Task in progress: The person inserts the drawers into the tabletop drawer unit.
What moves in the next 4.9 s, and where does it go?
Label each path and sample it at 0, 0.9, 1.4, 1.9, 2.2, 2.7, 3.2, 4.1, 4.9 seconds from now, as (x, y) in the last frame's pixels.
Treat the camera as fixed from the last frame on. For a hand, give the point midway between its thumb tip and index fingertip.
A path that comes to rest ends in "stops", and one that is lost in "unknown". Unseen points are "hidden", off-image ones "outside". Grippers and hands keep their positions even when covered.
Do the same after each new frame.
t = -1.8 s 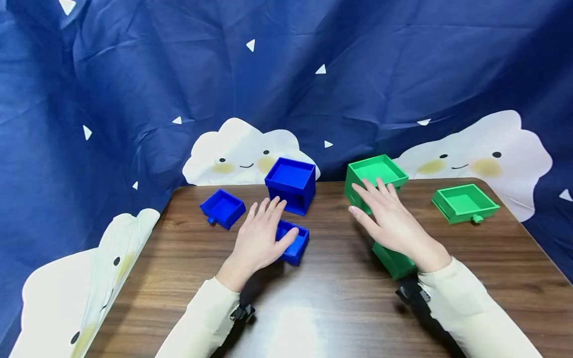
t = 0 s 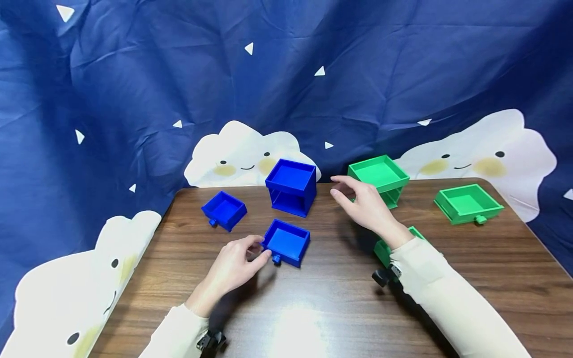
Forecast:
small blue drawer with knob: (286, 243) (286, 243) (286, 243) (286, 240) (286, 240) (284, 237) (279, 228) (279, 220) (281, 215)
left hand: (274, 245) (280, 258) (282, 264) (282, 264) (282, 262) (285, 256) (282, 246) (283, 236) (284, 233)
right hand: (338, 184) (320, 177) (313, 175) stops

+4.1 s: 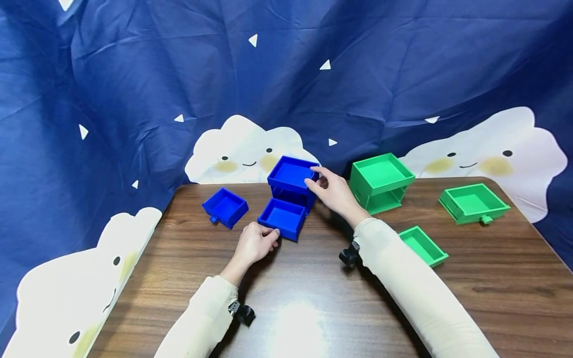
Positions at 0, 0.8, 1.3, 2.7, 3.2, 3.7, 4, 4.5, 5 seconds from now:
small blue drawer with knob: (282, 219) (284, 214) (285, 214) (288, 208) (289, 205) (291, 203) stops
left hand: (285, 235) (286, 231) (287, 231) (291, 222) (292, 218) (295, 215) stops

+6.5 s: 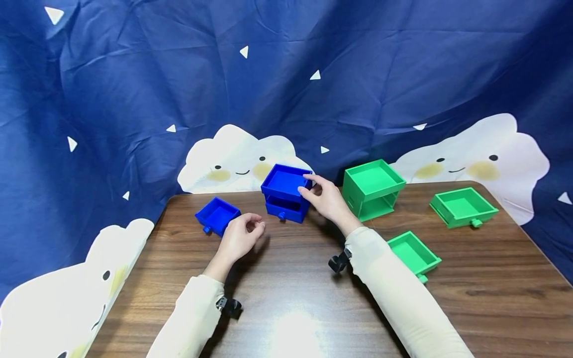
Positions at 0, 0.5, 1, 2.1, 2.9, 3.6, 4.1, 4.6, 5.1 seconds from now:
left hand: (270, 221) (258, 228) (246, 231) (222, 235) (211, 232) (214, 231) (219, 233) (220, 238) (226, 241)

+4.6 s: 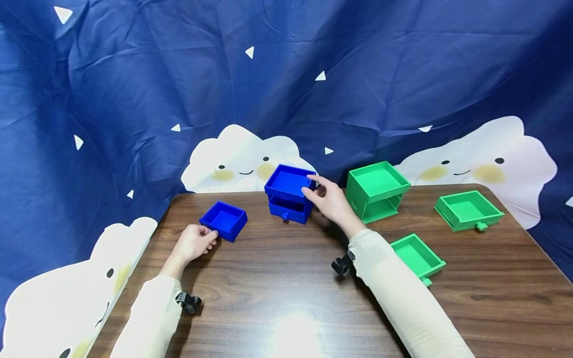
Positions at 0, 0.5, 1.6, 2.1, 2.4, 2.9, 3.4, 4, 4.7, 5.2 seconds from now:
small blue drawer with knob: (224, 221) (227, 223) (235, 223) (242, 221) (247, 219) (260, 218) (267, 215) (273, 214) (277, 213) (279, 213)
left hand: (223, 238) (229, 240) (239, 239) (246, 236) (251, 234) (263, 234) (271, 231) (278, 230) (281, 229) (284, 229)

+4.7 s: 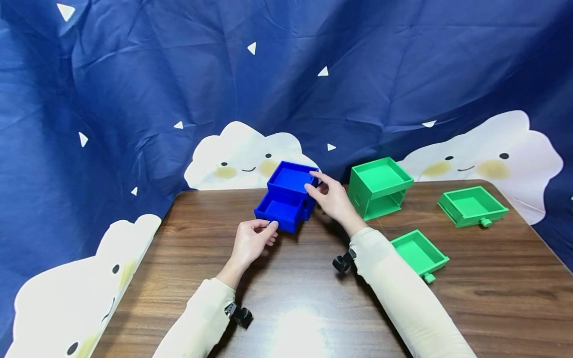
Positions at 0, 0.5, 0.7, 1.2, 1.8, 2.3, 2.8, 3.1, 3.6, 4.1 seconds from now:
left hand: (284, 226) (287, 226) (288, 226) (287, 225) (287, 221) (291, 220) stops

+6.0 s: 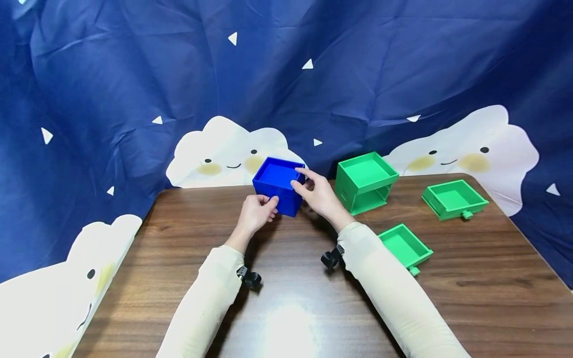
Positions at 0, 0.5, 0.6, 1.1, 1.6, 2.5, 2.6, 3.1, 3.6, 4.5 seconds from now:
left hand: (284, 203) (284, 203) (283, 204) (284, 211) (293, 220) (314, 218) (316, 217) (326, 210) (334, 210) (344, 192)
right hand: (300, 176) (300, 175) (300, 175) (307, 173) (312, 184) (321, 187) (323, 185) (334, 183) (348, 181) (368, 184)

